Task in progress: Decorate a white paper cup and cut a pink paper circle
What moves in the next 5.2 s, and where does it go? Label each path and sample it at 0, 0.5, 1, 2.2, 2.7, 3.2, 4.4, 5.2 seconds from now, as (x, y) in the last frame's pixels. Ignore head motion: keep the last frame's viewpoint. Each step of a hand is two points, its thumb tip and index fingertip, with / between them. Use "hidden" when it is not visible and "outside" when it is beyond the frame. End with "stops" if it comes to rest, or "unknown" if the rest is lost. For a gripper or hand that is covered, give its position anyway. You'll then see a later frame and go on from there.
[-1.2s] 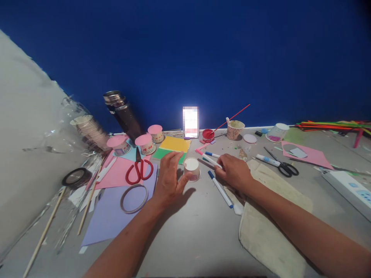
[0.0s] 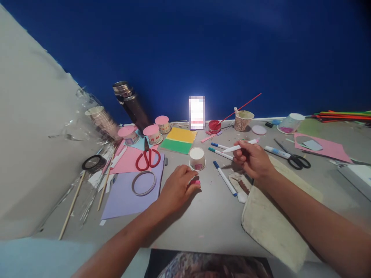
white paper cup with drawings: (197, 158) (198, 151) (201, 154) (209, 168) stops
white marker with pink end: (239, 147) (241, 146) (243, 145) (238, 154) (239, 155) (238, 155) (240, 155) (244, 154)
left hand: (197, 182)/(197, 181) (197, 166)/(195, 142) (194, 166)/(194, 141) (204, 178)/(211, 154) stops
right hand: (237, 140)/(237, 143) (235, 142)/(233, 147) (236, 141)/(238, 149) (231, 157)/(229, 159) (231, 158)/(229, 160) (231, 158)/(229, 160) (232, 159)/(230, 162) (235, 156)/(233, 158)

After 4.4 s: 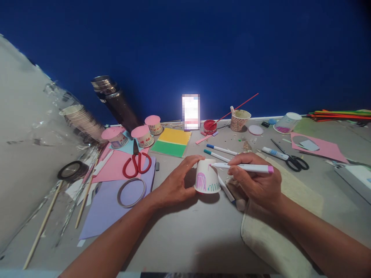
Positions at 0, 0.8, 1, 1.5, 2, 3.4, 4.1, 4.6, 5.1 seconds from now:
right hand: (231, 166)/(229, 169) (234, 163)/(232, 165) (234, 163)/(232, 165) (234, 163)/(232, 166) (231, 170)/(230, 173) (236, 166)/(234, 170) (233, 168)/(231, 173) (229, 170)/(228, 175) (229, 172)/(228, 177)

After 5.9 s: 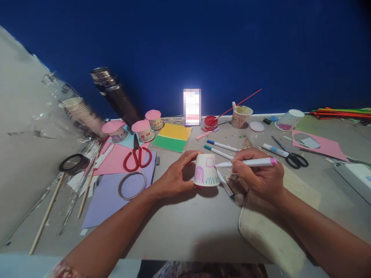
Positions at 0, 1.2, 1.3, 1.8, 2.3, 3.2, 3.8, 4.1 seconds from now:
white paper cup with drawings: (206, 170) (207, 172) (207, 172) (207, 171) (206, 170) (198, 156) (210, 158) (218, 172)
white marker with pink end: (246, 163) (247, 162) (249, 162) (244, 164) (245, 164) (233, 149) (233, 147) (230, 154)
left hand: (197, 184)/(205, 156) (197, 185)/(207, 156) (198, 185)/(207, 155) (199, 185)/(207, 156) (199, 184)/(205, 155) (202, 171)/(192, 150) (207, 177)/(202, 156) (195, 178)/(209, 152)
right hand: (235, 160)/(233, 167) (236, 159)/(233, 165) (236, 158)/(234, 164) (232, 162)/(231, 169) (232, 162)/(231, 166) (223, 157)/(224, 148) (227, 153)/(227, 146) (228, 163)/(225, 154)

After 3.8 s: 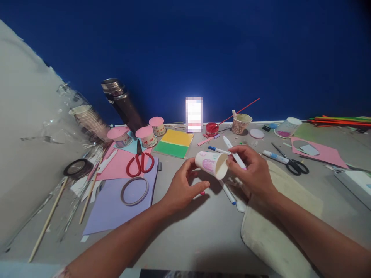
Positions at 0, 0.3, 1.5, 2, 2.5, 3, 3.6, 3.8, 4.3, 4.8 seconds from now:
white paper cup with drawings: (212, 164) (220, 178) (205, 170) (206, 172) stops
white marker with pink end: (235, 154) (231, 161) (244, 184) (241, 185) (240, 185) (242, 186) (243, 183) (247, 182) (247, 185) (243, 190)
left hand: (209, 182)/(204, 162) (198, 184)/(211, 158) (204, 188)/(203, 156) (200, 188)/(204, 158) (202, 188)/(204, 158) (202, 188)/(203, 158) (204, 192)/(204, 158) (205, 191)/(203, 158) (205, 191)/(202, 157) (206, 192)/(204, 159)
right hand: (229, 160)/(228, 152) (229, 169)/(226, 160) (239, 185)/(233, 184) (235, 187)/(230, 186) (234, 186)/(228, 189) (236, 188)/(231, 189) (237, 184)/(233, 186) (240, 183)/(236, 183) (241, 186)/(236, 188) (236, 192)/(231, 193)

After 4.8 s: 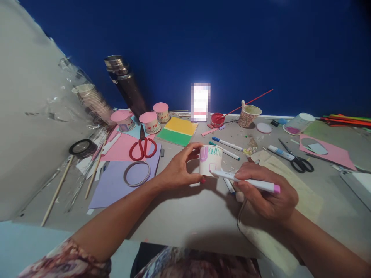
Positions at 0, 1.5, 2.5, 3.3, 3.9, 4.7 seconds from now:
white marker with pink end: (246, 180) (251, 176) (251, 179) (247, 177) (254, 175) (255, 177)
right hand: (238, 181)/(234, 181) (243, 175)/(238, 176) (243, 178)/(238, 180) (240, 177)/(237, 179) (247, 173)/(243, 177) (247, 175)/(242, 179)

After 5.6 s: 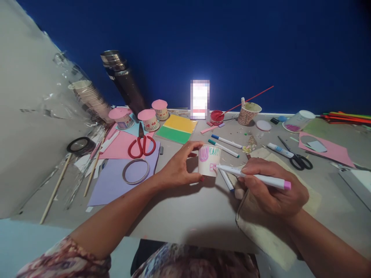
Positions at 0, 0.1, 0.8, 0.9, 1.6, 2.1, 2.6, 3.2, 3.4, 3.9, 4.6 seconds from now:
white marker with pink end: (253, 175) (251, 176) (246, 176) (245, 175) (249, 179) (251, 177) (252, 172) (247, 175) (250, 174) (255, 172) (253, 172)

